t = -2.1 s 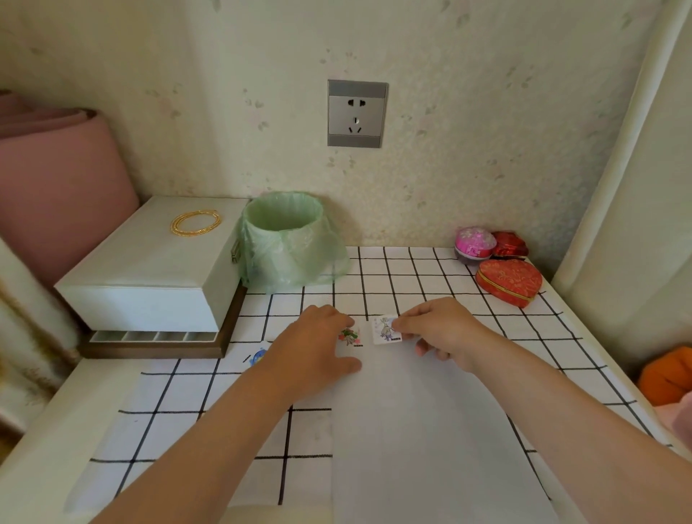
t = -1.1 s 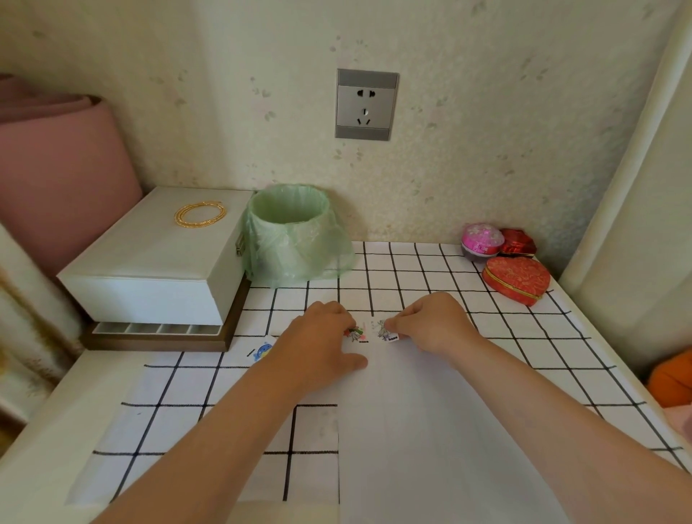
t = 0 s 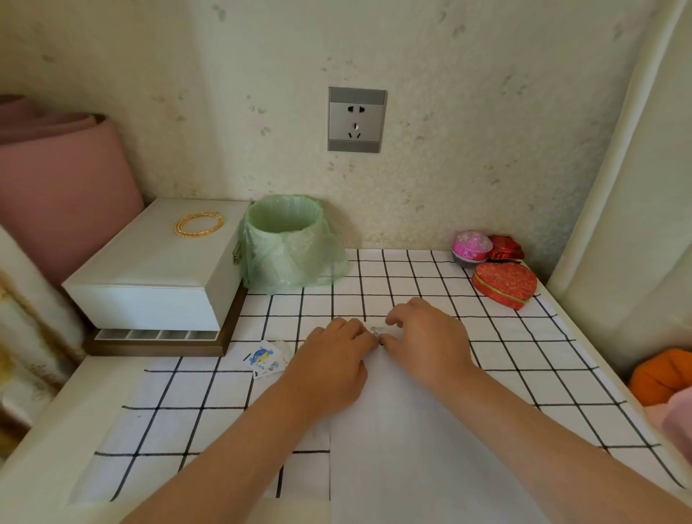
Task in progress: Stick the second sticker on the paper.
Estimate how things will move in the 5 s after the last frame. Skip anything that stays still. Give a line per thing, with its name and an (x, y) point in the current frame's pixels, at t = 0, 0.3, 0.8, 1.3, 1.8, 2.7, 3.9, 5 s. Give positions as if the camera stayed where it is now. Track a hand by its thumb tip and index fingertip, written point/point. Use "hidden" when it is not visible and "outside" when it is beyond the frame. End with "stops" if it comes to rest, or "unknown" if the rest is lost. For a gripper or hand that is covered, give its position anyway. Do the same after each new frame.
left hand: (357, 357)/(375, 342) (359, 355)/(373, 343) (368, 356)/(370, 341) (371, 361)/(369, 346) (376, 350)/(376, 325) (376, 351)/(362, 329) (371, 352)/(359, 337) (382, 361)/(368, 319)
right hand: (381, 326)/(383, 315) (393, 357)/(383, 351) (394, 354)/(387, 344) (389, 351)/(395, 343) (390, 365)/(390, 347) (389, 328)/(389, 337) (388, 319)/(385, 326) (400, 353)/(397, 336)

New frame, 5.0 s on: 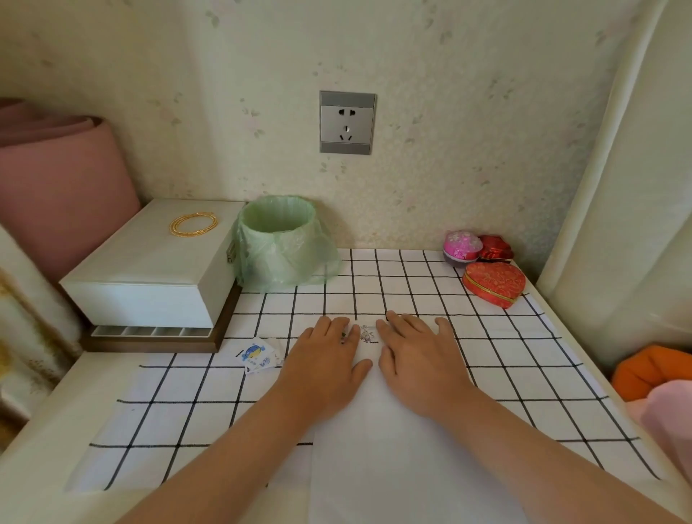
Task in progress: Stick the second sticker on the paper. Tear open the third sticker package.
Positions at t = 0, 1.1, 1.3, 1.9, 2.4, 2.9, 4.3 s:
blue and yellow cartoon sticker: (255, 355) (255, 355) (255, 355) (252, 355) (250, 354) (251, 353) (355, 321)
left hand: (370, 357)/(358, 317) (358, 366)/(353, 345) (361, 363)/(351, 342) (271, 339)/(287, 319) (258, 365)/(262, 321) (244, 344)/(242, 322) (355, 299)/(361, 308)
right hand: (388, 349)/(387, 333) (383, 362)/(370, 340) (391, 360)/(375, 343) (306, 339)/(298, 328) (258, 356)/(270, 338) (266, 344)/(264, 350) (371, 304)/(367, 315)

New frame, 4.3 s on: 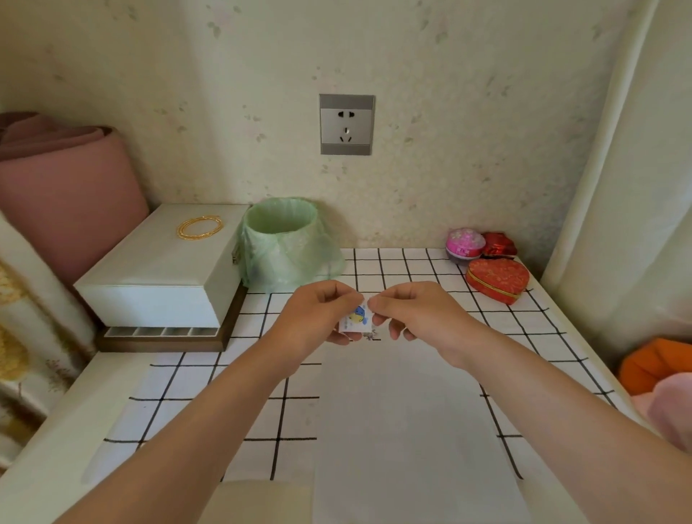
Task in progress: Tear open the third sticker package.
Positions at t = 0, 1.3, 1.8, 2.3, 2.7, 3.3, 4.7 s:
blue and yellow cartoon sticker: (357, 318) (348, 308) (348, 306) (349, 308) (350, 312) (351, 307) (301, 282)
left hand: (357, 297)/(362, 305) (357, 298)/(358, 298) (355, 297)/(357, 297) (358, 302)/(358, 300) (361, 307)/(360, 305) (359, 299)/(354, 286) (287, 286)/(290, 297)
right hand: (372, 301)/(369, 312) (362, 297)/(359, 308) (369, 292)/(362, 304) (367, 299)/(363, 308) (369, 304)/(363, 316) (369, 298)/(361, 309) (342, 269)/(335, 269)

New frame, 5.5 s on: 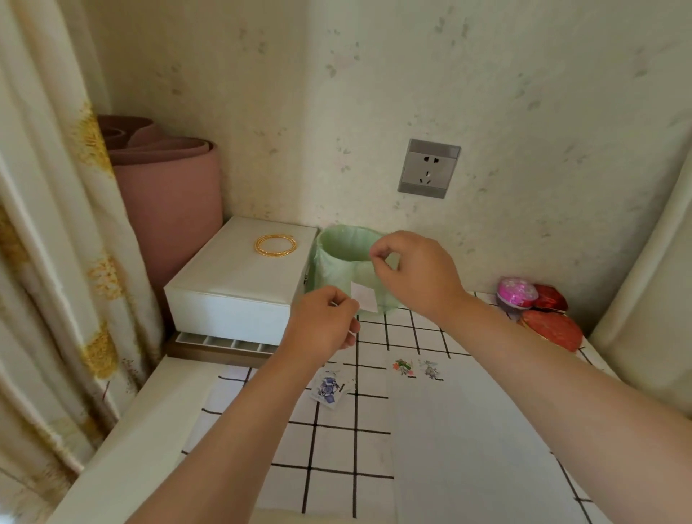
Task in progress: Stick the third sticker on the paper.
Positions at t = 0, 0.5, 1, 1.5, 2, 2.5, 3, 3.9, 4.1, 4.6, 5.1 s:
blue and yellow cartoon sticker: (363, 297) (433, 333) (462, 340) (462, 363) (458, 369) (457, 370) (456, 372) (455, 372) (459, 372) stops
left hand: (349, 303)/(354, 311) (428, 334)/(434, 342) (454, 336)/(454, 352) (438, 389)/(438, 363) (440, 390)/(438, 365) (439, 391)/(439, 368) (441, 389)/(439, 365) (438, 388)/(440, 363) (441, 397)/(457, 379) (454, 406)/(445, 390) (464, 413)/(446, 384)
right hand: (378, 258)/(370, 255) (447, 338)/(447, 339) (474, 336)/(471, 336) (473, 359)/(473, 364) (461, 364)/(470, 371) (460, 365)/(469, 372) (460, 368)/(468, 373) (461, 371)/(467, 375) (461, 374)/(467, 377) (468, 368)/(465, 360) (473, 389)/(473, 383)

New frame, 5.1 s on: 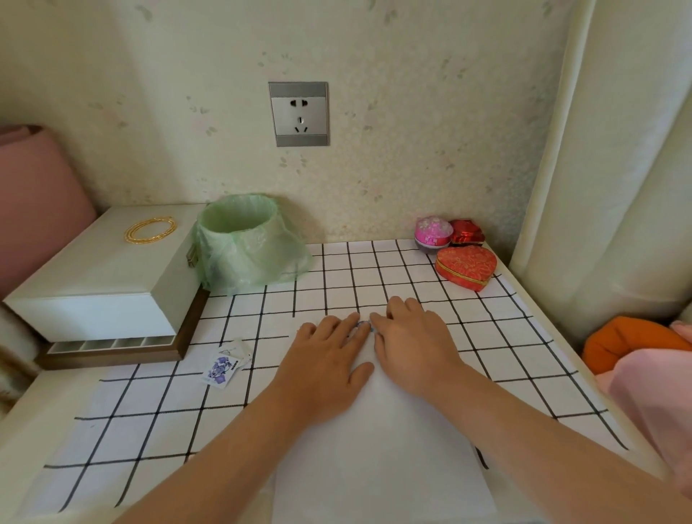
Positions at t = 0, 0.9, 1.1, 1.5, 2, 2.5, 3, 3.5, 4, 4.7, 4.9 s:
left hand: (364, 365)/(356, 339) (355, 356)/(345, 344) (349, 371)/(339, 348) (360, 365)/(346, 338) (359, 357)/(357, 311) (353, 360)/(348, 309) (355, 359)/(351, 310) (355, 358)/(354, 314) (354, 361)/(350, 319) (349, 362)/(337, 318) (341, 364)/(311, 319)
right hand: (379, 339)/(381, 333) (372, 366)/(363, 319) (362, 368)/(358, 323) (366, 360)/(361, 323) (363, 306)/(363, 305) (363, 306)/(363, 276) (369, 310)/(355, 284) (371, 311)/(357, 282) (374, 312)/(352, 285) (359, 353)/(362, 313) (355, 353)/(372, 312)

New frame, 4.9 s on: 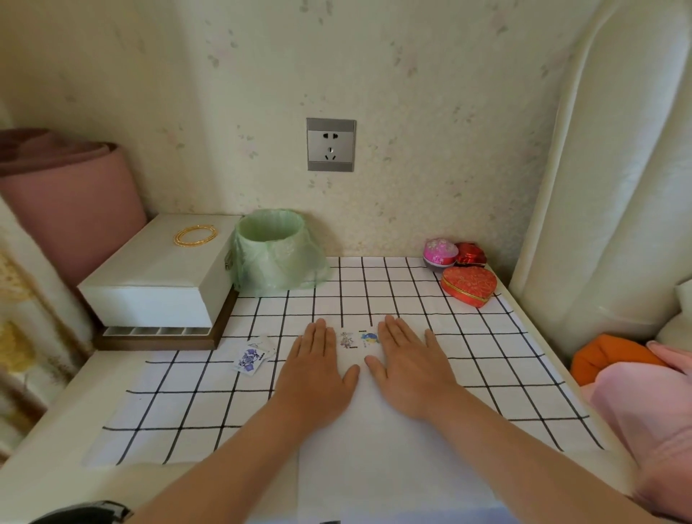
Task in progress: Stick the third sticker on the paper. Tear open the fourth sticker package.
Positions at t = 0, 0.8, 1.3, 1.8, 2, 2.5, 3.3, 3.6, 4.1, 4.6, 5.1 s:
dark blue cartoon sticker: (251, 360) (251, 360) (249, 358) (248, 356) (244, 357) (276, 324) (340, 315) (332, 306) (326, 300) (327, 302) (332, 307)
left hand: (354, 361)/(329, 321) (349, 363)/(318, 323) (281, 327)/(285, 299) (253, 365)/(255, 341) (251, 365)/(251, 339) (271, 315)/(268, 318) (344, 309)/(339, 299) (337, 301)/(336, 295) (334, 293)/(333, 287) (334, 295)/(335, 287) (341, 303)/(341, 294)
right hand: (368, 352)/(383, 319) (363, 360)/(379, 320) (333, 344)/(329, 325) (253, 356)/(259, 344) (247, 360)/(253, 353) (287, 317)/(284, 317) (352, 306)/(350, 313) (345, 302)/(342, 305) (343, 294)/(337, 300) (345, 294)/(340, 300) (347, 303)/(342, 313)

